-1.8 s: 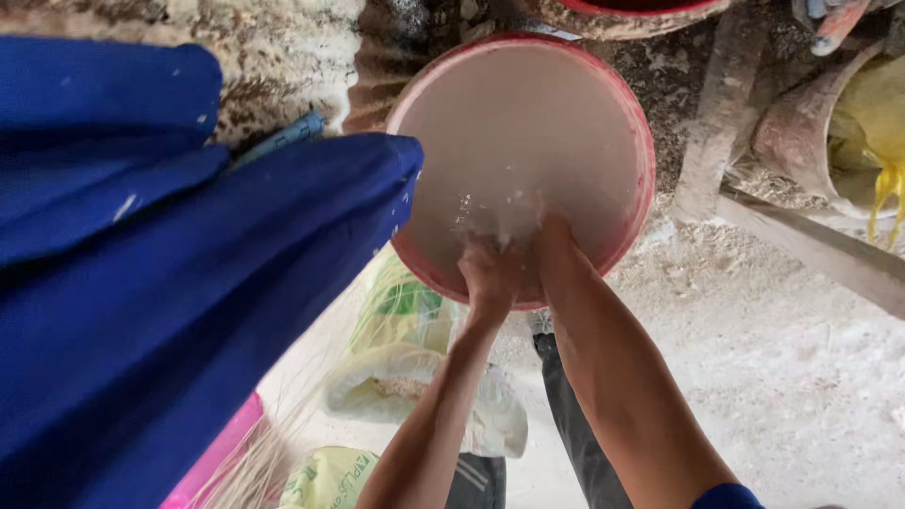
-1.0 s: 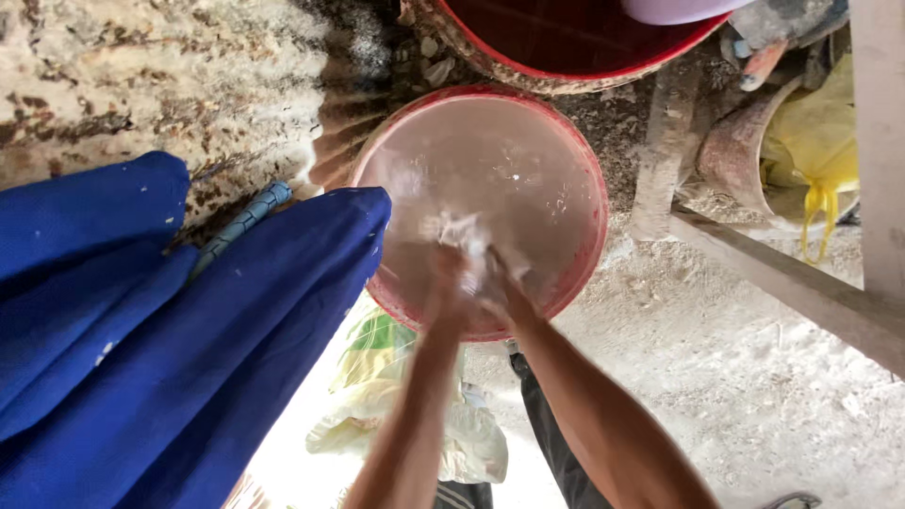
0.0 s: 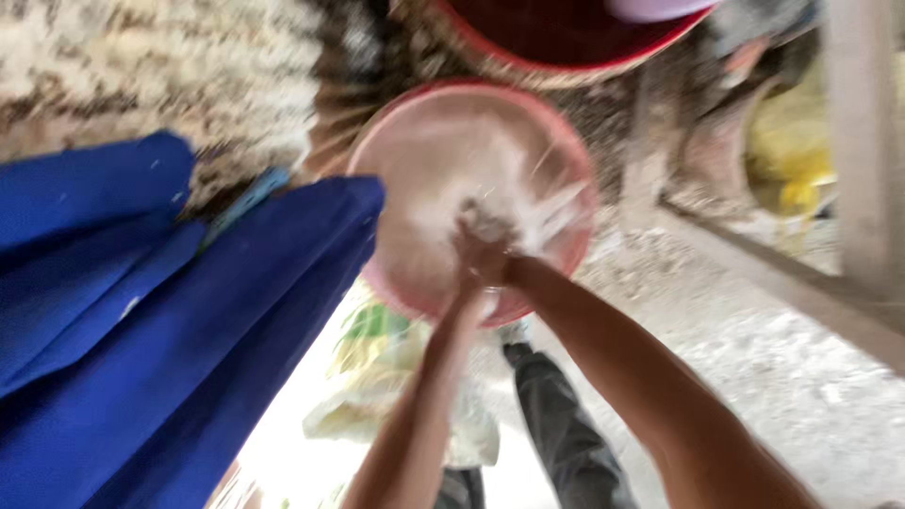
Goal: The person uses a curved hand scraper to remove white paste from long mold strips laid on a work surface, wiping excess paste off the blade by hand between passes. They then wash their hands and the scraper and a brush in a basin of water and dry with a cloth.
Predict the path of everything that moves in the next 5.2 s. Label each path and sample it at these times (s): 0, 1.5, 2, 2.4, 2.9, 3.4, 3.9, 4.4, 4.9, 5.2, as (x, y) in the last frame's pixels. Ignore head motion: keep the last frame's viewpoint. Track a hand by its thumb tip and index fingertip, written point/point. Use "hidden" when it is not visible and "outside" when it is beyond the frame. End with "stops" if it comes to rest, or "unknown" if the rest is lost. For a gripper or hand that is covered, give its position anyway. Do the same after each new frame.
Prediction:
curved metal hand scraper: hidden (472, 211) (473, 212) (473, 213) (458, 198) (467, 213) (475, 227) (483, 240) (445, 230) (447, 235)
left hand: (513, 215)/(500, 209) (473, 198)/(472, 201) (482, 235)/(486, 234) (474, 197)/(478, 201) (466, 176)/(467, 177) (451, 200)/(451, 205) (481, 250)/(470, 249) (484, 278)/(458, 279) (452, 240)/(442, 236) (453, 199)/(448, 205)
right hand: (456, 242)/(455, 215) (446, 212)/(458, 194) (439, 211)/(452, 200) (445, 224)/(455, 215) (473, 218)/(440, 224) (414, 224)/(415, 236) (459, 198)/(457, 215) (499, 194)/(490, 212) (492, 214)/(483, 232) (502, 217)/(492, 240)

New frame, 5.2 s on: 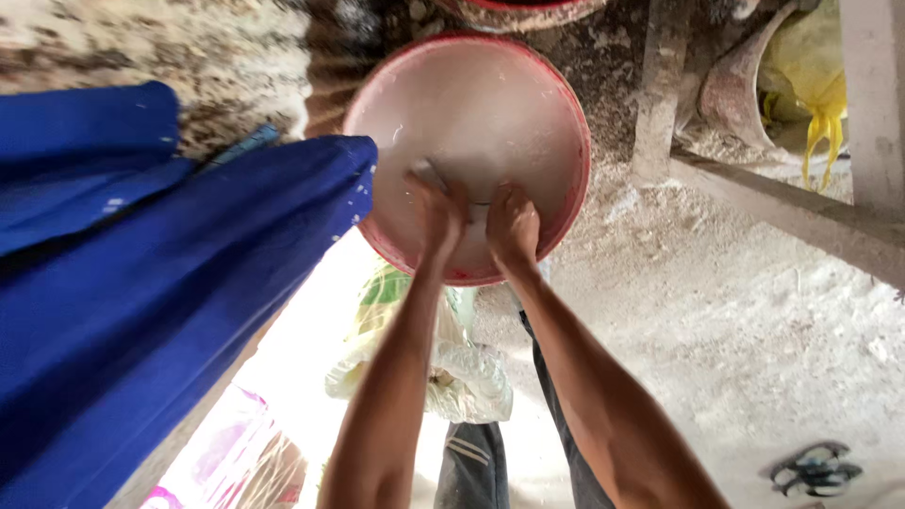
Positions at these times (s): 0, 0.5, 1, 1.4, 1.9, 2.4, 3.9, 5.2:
curved metal hand scraper: (455, 195) (467, 215) (450, 195) (456, 192) (473, 201) (456, 192) hidden (477, 206)
left hand: (458, 157)/(453, 164) (434, 152)/(443, 164) (444, 164)/(429, 156) (438, 197)/(437, 187) (475, 226)/(484, 243) (442, 188)/(461, 206) (483, 151)/(476, 157) (481, 210)/(473, 194)
right hand: (510, 173)/(502, 198) (505, 203)/(494, 228) (471, 210)/(475, 215) (477, 188)/(483, 202) (476, 171)/(475, 185) (453, 193)/(451, 205) (485, 186)/(474, 180) (467, 178)/(477, 182)

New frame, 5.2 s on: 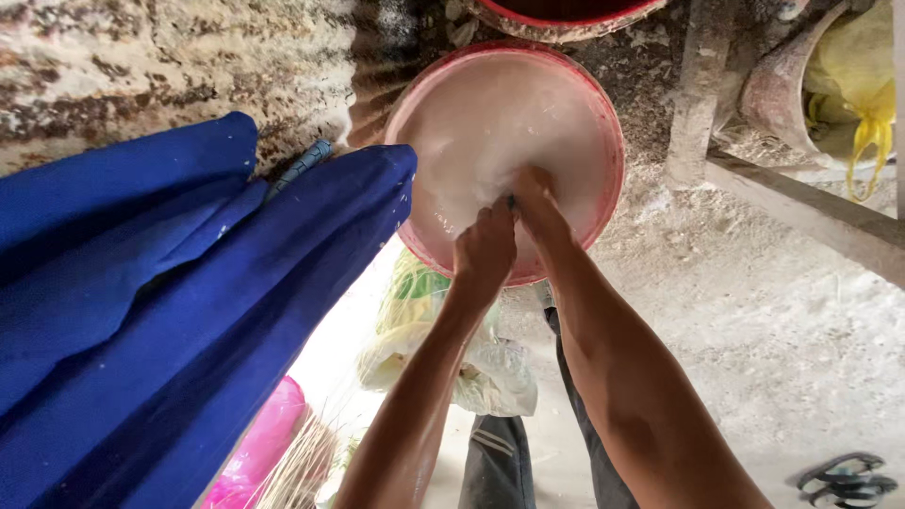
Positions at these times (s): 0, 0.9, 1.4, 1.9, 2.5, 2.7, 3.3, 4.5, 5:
curved metal hand scraper: (511, 202) (528, 205) outside hidden hidden hidden hidden hidden hidden
blue printed cloth: (170, 311) (170, 311) (170, 311) outside hidden hidden hidden hidden outside
left hand: (513, 205)/(505, 189) (467, 241)/(473, 237) (381, 318)/(389, 343) (318, 270)/(352, 307) (417, 459)/(400, 388) outside unknown
right hand: (499, 173)/(508, 177) (553, 131)/(558, 160) (797, 50)/(781, 39) unknown

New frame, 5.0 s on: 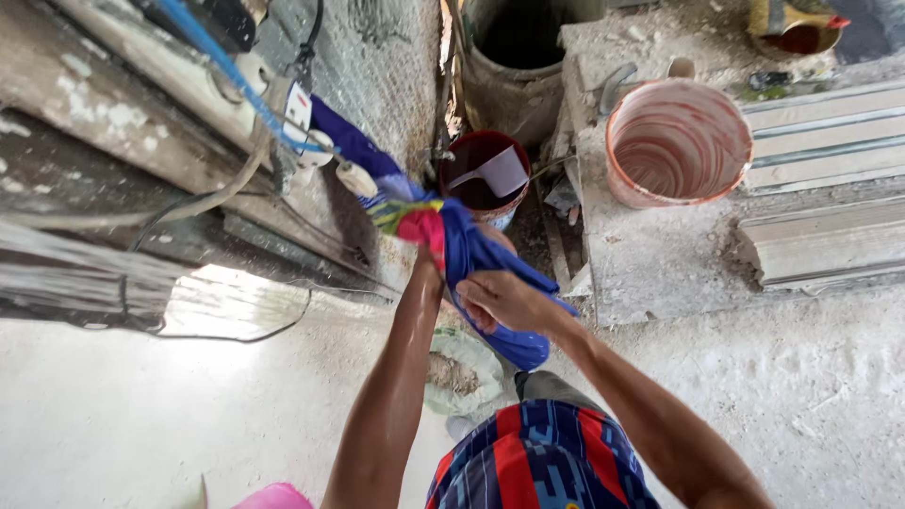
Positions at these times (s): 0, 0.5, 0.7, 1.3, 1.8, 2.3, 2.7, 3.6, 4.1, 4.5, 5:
blue printed cloth: (452, 247) (389, 263) (371, 252) (415, 249) stops
left hand: (428, 204)/(455, 196) (412, 302)/(418, 302) (427, 338)/(398, 320) (474, 369)/(467, 362) (463, 345)/(466, 330) (449, 363)/(455, 358) (456, 255)/(460, 257) (460, 242)/(464, 245) (465, 246)/(469, 248) stops
right hand: (465, 271)/(471, 293) (462, 309)/(466, 299) (499, 338)/(511, 357) (482, 311)/(492, 294) (489, 297)/(493, 285) (477, 277)/(480, 272) (469, 247)/(464, 248) (467, 261)/(477, 256) (466, 251)/(472, 237) (468, 245)/(480, 234) (474, 247)/(487, 237)

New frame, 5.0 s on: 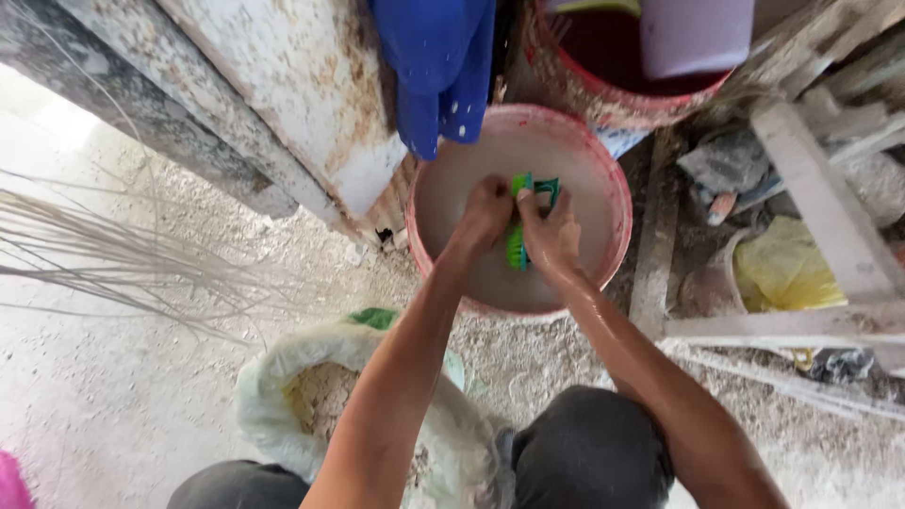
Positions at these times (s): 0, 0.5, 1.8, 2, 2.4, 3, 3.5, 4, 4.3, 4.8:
green scrub brush: (527, 216) (537, 206) (527, 177) (507, 235) (509, 226) (545, 165) (552, 189) (526, 221) (516, 196) (557, 197)
left hand: (511, 190)/(512, 188) (510, 184)/(520, 189) (491, 173)/(494, 185) (495, 171)/(503, 178) (496, 170)/(509, 179) (493, 153)/(535, 156) (511, 168)/(534, 173) (526, 192)/(544, 187) (534, 215)/(535, 198) (529, 212)/(538, 177)
right hand: (532, 190)/(558, 185) (525, 187)/(550, 190) (507, 187)/(549, 171) (500, 203)/(548, 180) (500, 198)/(539, 189) (520, 163)/(574, 156) (533, 171)/(583, 169) (499, 219)/(555, 185) (499, 209)/(536, 165) (537, 174)/(573, 161)

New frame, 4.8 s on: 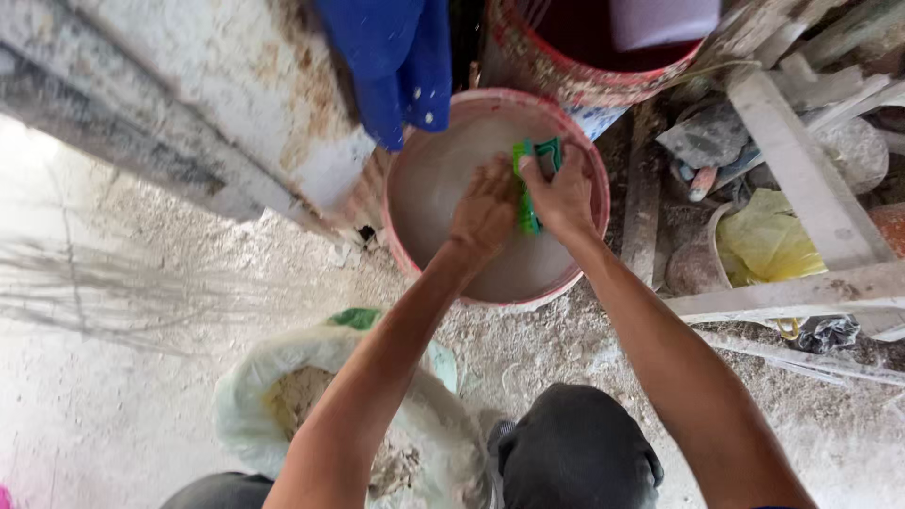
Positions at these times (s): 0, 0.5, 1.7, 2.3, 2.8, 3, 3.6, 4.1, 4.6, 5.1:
green scrub brush: (534, 181) (478, 186) (481, 182) (497, 205) (460, 173) (477, 186) (486, 224) (482, 170) (467, 163) (483, 192)
left hand: (509, 199)/(515, 163) (468, 161)/(446, 146) (498, 201)/(476, 179) (503, 204)/(479, 184) (482, 186)/(450, 169) (488, 199)/(461, 189) (502, 198)/(464, 192) (499, 175)/(468, 175) (490, 178)/(467, 182) (499, 192)/(476, 199)
right hand: (512, 160)/(547, 144) (495, 170)/(485, 166) (455, 248)/(451, 222) (456, 251)/(456, 233) (471, 234)/(473, 218) (470, 228)/(472, 212) (496, 168)/(487, 178) (495, 169)/(485, 166) (492, 179)/(482, 181) (528, 151)/(513, 167)

